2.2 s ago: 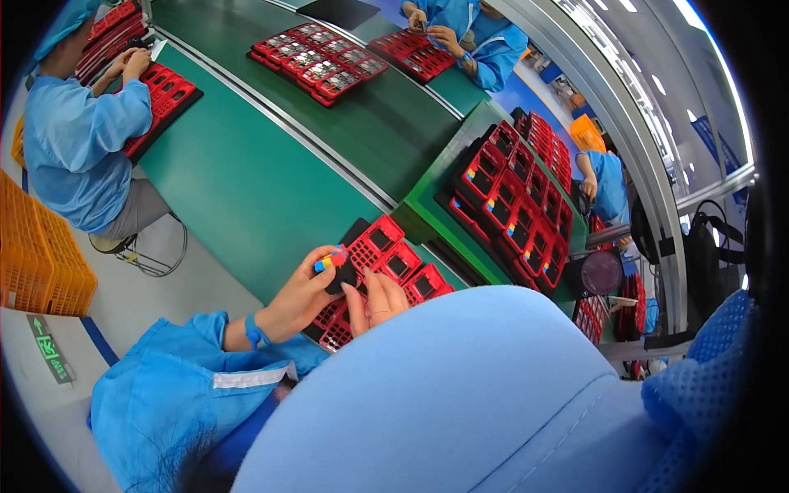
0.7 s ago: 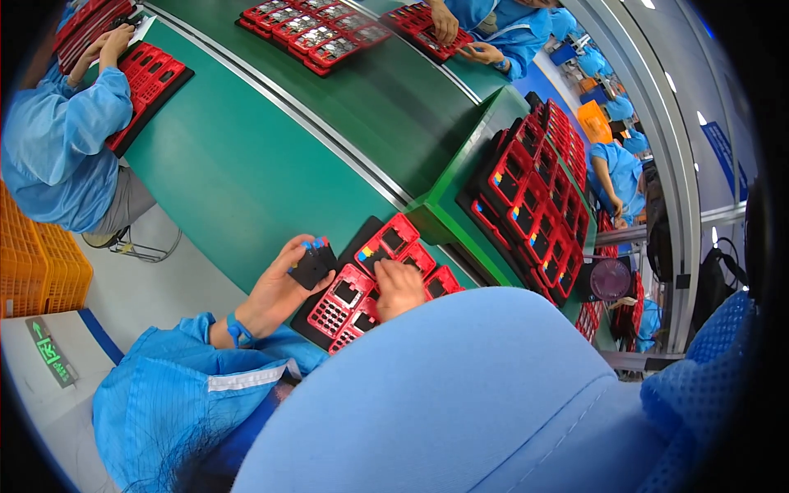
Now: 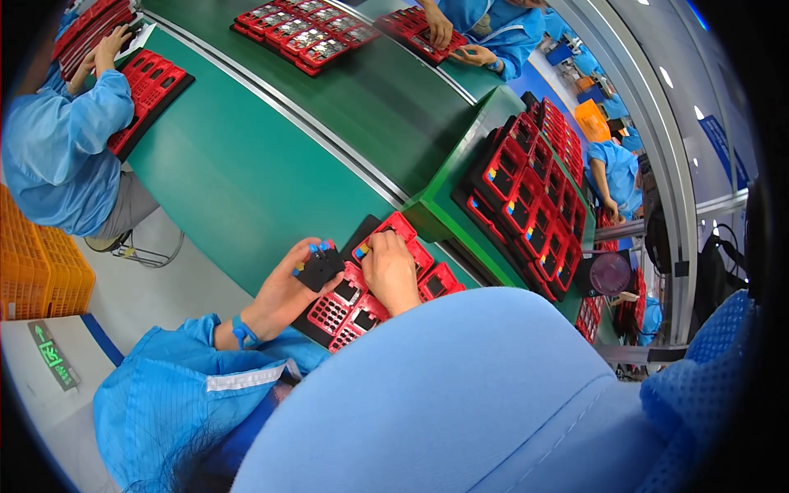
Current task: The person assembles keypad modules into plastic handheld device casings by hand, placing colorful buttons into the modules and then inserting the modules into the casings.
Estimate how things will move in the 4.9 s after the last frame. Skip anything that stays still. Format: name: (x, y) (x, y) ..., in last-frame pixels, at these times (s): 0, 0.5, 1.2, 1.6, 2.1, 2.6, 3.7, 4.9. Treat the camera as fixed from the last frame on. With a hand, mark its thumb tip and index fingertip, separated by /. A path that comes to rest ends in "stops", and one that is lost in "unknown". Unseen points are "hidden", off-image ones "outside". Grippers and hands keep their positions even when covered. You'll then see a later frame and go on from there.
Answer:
stack of black keypads: (319, 266) (325, 263) (323, 265) (337, 271) (349, 279) (353, 290) stops
black keypad with colored buttons: hidden (330, 272) (392, 286) (384, 284) (388, 285) stops
black keypad with colored buttons: hidden hidden hidden hidden (355, 287) (359, 302) (422, 303) (418, 301)
left hand: (305, 249)/(317, 243) (308, 252)/(321, 246) (306, 250)/(319, 243) (320, 252)/(332, 246) (341, 268)/(353, 256) (344, 286)/(354, 269) (338, 273)/(342, 254) (341, 276)/(345, 256)
right hand: (372, 253)/(373, 244) (317, 296)/(323, 279) (394, 287)/(406, 275) (386, 285)/(389, 280) (359, 288)/(371, 274) (361, 312)/(373, 302) (414, 326)/(422, 312) (408, 333)/(416, 310)

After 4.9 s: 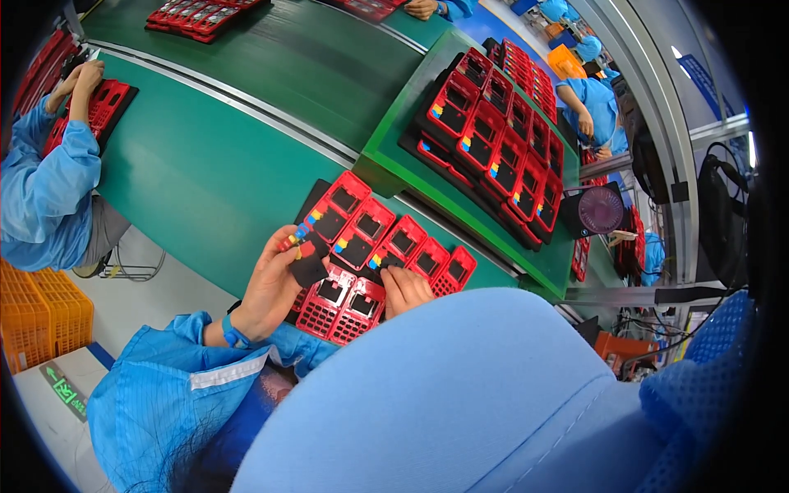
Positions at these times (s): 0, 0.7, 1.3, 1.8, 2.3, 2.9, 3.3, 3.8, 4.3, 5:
stack of black keypads: (306, 259) (307, 262) (309, 265) (334, 273) (346, 261) (333, 265) (336, 270) (338, 273) (352, 278) (354, 277)
black keypad with colored buttons: hidden hidden hidden hidden (352, 294) (413, 283) stops
black keypad with colored buttons: hidden hidden hidden hidden hidden hidden hidden hidden (362, 283) (428, 300)
right hand: (381, 298)/(386, 273) (389, 263)/(392, 253) (380, 253)/(387, 247) (418, 261)/(427, 243) (354, 300)/(371, 279) (415, 284)/(425, 270) (420, 304)/(421, 285) (413, 301)/(413, 282) (379, 287)/(388, 271) (427, 303)/(433, 296)

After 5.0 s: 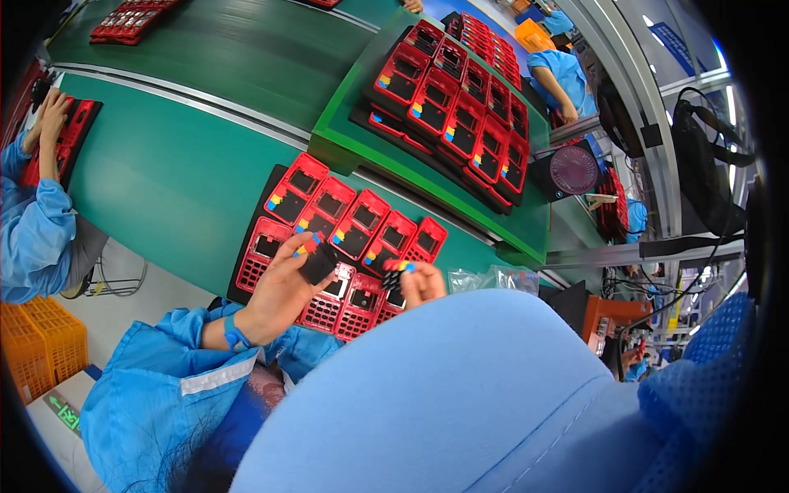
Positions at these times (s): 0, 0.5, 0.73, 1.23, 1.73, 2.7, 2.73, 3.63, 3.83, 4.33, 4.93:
stack of black keypads: (317, 259) (314, 261) (316, 262) (316, 266) (295, 253) (223, 236) (224, 236) (229, 239) (244, 248) (252, 244) (257, 258)
black keypad with colored buttons: (397, 275) (414, 262) stops
black keypad with colored buttons: hidden hidden hidden hidden (302, 280) (257, 278) stops
black keypad with colored buttons: hidden hidden hidden hidden hidden hidden hidden hidden (222, 257) (240, 266) (268, 258)
left hand: (301, 256)/(310, 233) (298, 257)/(306, 236) (301, 259)/(309, 237) (298, 259)/(310, 241) (285, 261)/(287, 234) (217, 244)/(212, 214) (217, 244)/(212, 215) (212, 244)/(216, 217) (222, 246)/(231, 226) (241, 253)/(248, 237) (242, 255)/(247, 233)
right hand: (397, 278)/(403, 271) (412, 276)/(409, 264) (420, 272)/(422, 263) (410, 259)/(413, 255) (311, 286)/(321, 266) (277, 296)/(265, 275) (277, 295)/(265, 275) (273, 263)/(268, 249) (272, 256)/(274, 237) (273, 267)/(277, 247) (308, 262)/(312, 241)

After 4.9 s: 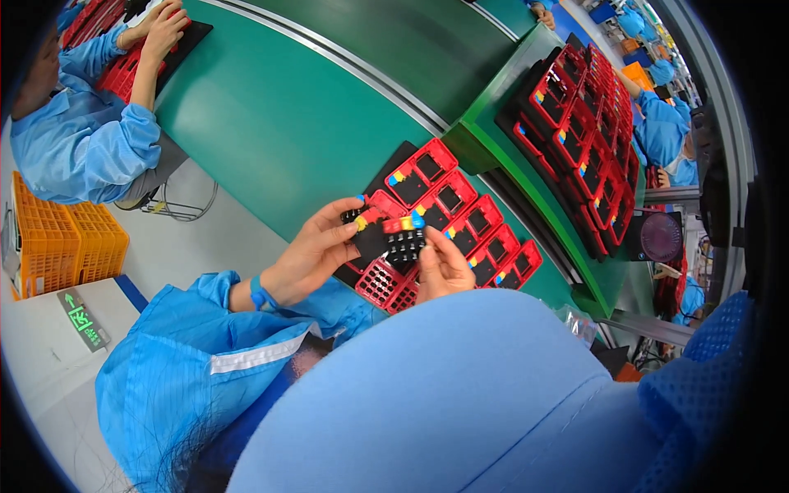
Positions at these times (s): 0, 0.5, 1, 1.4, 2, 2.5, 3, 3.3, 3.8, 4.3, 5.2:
stack of black keypads: (365, 230) (326, 211) (330, 210) (330, 211) (324, 221) (330, 222) (339, 218) (336, 213) (319, 220) stops
black keypad with colored buttons: (357, 252) (357, 252) (357, 252) (357, 252) (357, 252) (355, 258) (403, 247) (407, 254) (355, 260) (337, 257) (349, 261)
black keypad with colored buttons: (404, 240) (374, 291) (383, 282) (376, 286) stops
left hand: (352, 224)/(361, 201) (322, 211)/(328, 176) (325, 212)/(331, 180) (325, 213)/(331, 182) (322, 223)/(331, 188) (330, 223)/(337, 190) (336, 230)/(354, 207) (331, 224)/(349, 200) (308, 228)/(331, 201) stops
right hand: (417, 251)/(426, 231) (393, 313)/(395, 302) (388, 314)/(386, 301) (371, 307)/(372, 291) (367, 262)/(377, 244) (370, 257)/(374, 246) (413, 253)/(417, 244) (423, 260)/(427, 250) (380, 262)/(385, 250) (351, 275)/(352, 247) (363, 295)/(367, 280)

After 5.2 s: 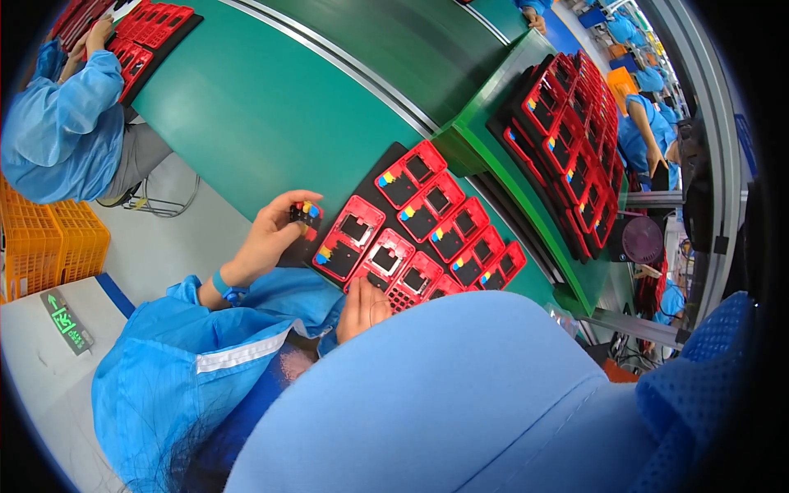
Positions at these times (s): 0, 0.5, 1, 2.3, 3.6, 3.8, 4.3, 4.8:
stack of black keypads: (304, 222) (327, 232) (359, 240) (403, 277) hidden hidden hidden hidden
black keypad with colored buttons: hidden hidden (410, 282) (390, 299) stops
black keypad with colored buttons: hidden hidden hidden (430, 293) (421, 326) (421, 324) (426, 331) (440, 331)
black keypad with colored buttons: hidden hidden hidden hidden (405, 277) (407, 278) (416, 293) (439, 337)
left hand: (302, 230)/(319, 199) (328, 238)/(342, 205) (359, 243)/(367, 210) (388, 263)/(410, 260) (393, 282)/(415, 258) (395, 283)/(416, 259) (404, 301)/(425, 276) (390, 338)/(417, 328)
right hand: (351, 295)/(355, 280) (354, 291)/(369, 273) (411, 289)/(428, 272) (396, 282)/(419, 272) (398, 331)/(400, 324) (404, 333)/(408, 324) (420, 327)/(436, 307) (449, 335)/(456, 328)

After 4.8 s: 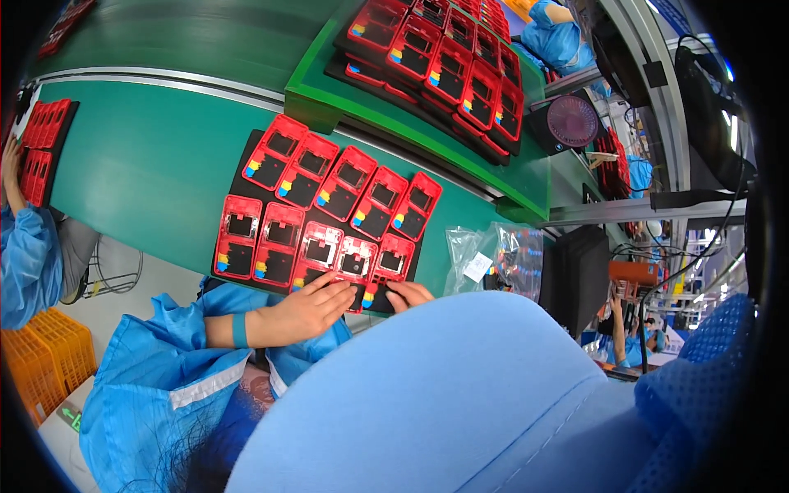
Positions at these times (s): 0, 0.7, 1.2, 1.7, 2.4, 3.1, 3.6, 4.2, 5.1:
left hand: (333, 317)/(354, 298) (337, 318)/(353, 295) (361, 314)/(373, 283) (363, 305)/(381, 283) (368, 306)/(387, 285) (395, 250)/(409, 216) (393, 249)/(410, 216) (349, 237)/(363, 214) (323, 216)/(333, 193)
right hand: (390, 292)/(395, 283) (376, 297)/(382, 284) (377, 295)/(379, 286) (385, 298)/(389, 286) (393, 294)/(398, 287) (417, 231)/(421, 219) (415, 231)/(417, 216) (382, 228)/(381, 214) (362, 214)/(360, 207)

